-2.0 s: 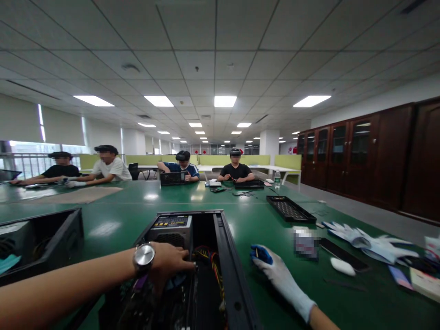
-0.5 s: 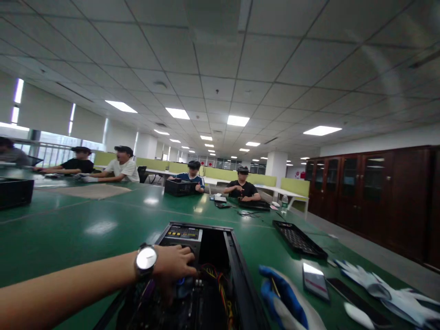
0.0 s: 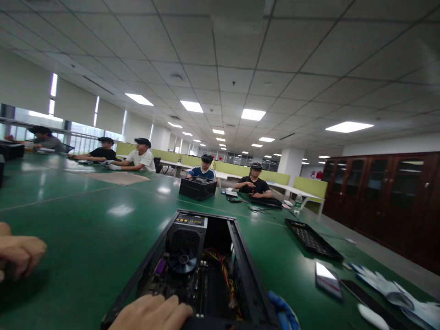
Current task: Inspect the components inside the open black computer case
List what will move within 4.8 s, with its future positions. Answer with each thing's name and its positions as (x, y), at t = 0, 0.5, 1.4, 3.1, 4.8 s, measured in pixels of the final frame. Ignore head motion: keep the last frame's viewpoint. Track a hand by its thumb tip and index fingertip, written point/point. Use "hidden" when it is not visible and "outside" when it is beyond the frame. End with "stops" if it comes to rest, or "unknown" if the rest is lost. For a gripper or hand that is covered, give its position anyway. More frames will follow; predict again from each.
open black computer case: (165, 229) (117, 202) (112, 218) hidden hidden
open black computer case: (197, 188) (197, 188) (216, 227) (231, 265) (161, 196)

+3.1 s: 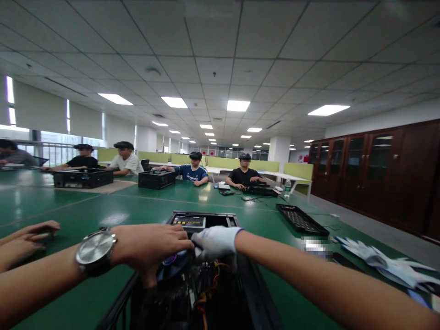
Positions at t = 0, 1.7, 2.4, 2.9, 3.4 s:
open black computer case: hidden (122, 206) (101, 242) stops
small dark memory stick: hidden hidden (201, 248) (213, 279) (219, 272)
left hand: (155, 281)/(193, 253) (141, 229)/(145, 217) (207, 249)/(207, 249) (217, 281)/(214, 283) (213, 279)/(221, 275)
right hand: (192, 232)/(199, 230) (164, 234)/(165, 233) (227, 254)/(223, 242) (242, 245)/(235, 238) (219, 273)/(214, 262)

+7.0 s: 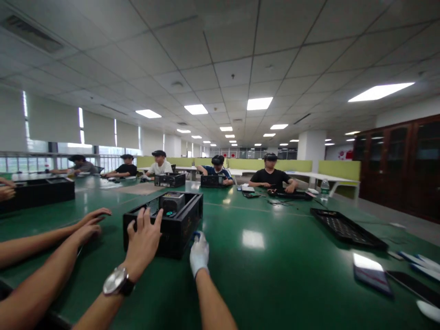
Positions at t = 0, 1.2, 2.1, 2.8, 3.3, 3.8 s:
open black computer case: (165, 223) (117, 232) hidden hidden hidden hidden
open black computer case: (212, 182) (212, 182) (212, 182) (216, 213) (209, 213) (212, 225)
small dark memory stick: hidden (291, 261) (283, 264) (290, 262) (282, 268) (300, 261)
left hand: (165, 236)/(173, 221) (226, 265)/(231, 260) (226, 264)/(231, 261) (225, 233)/(227, 224) (207, 207)/(209, 207) (225, 230)/(217, 229)
right hand: (198, 245)/(196, 235) (282, 260)/(282, 259) (278, 268)/(278, 256) (283, 265)/(286, 256) (276, 273)/(279, 262) (294, 260)/(294, 254)

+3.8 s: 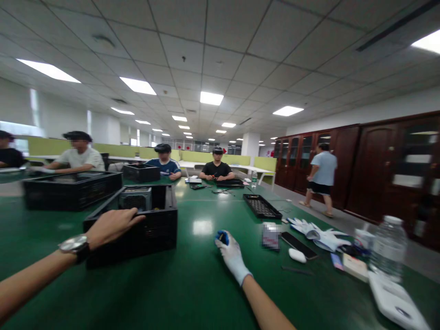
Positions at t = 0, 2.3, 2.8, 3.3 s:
open black computer case: (134, 220) hidden (71, 283) hidden
small dark memory stick: (223, 238) (187, 244) hidden hidden
right hand: (217, 239)/(219, 233) (175, 245)/(179, 223) (165, 259)/(173, 242) (92, 221)/(95, 218)

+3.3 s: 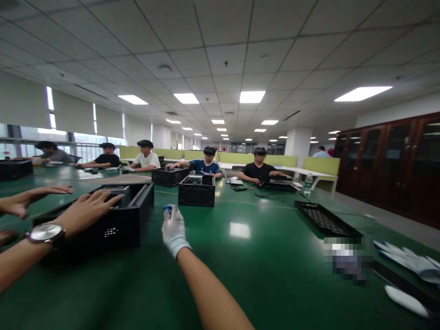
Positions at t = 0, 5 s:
right hand: (173, 210)/(173, 207) (281, 232)/(280, 225)

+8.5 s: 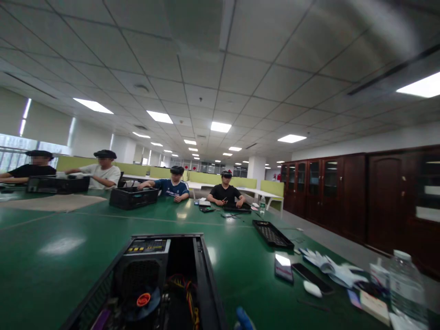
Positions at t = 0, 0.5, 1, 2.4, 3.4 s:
open black computer case: hidden (72, 244) (90, 237) (90, 237) hidden
open black computer case: (134, 196) (134, 196) (134, 196) (134, 196) (172, 221)

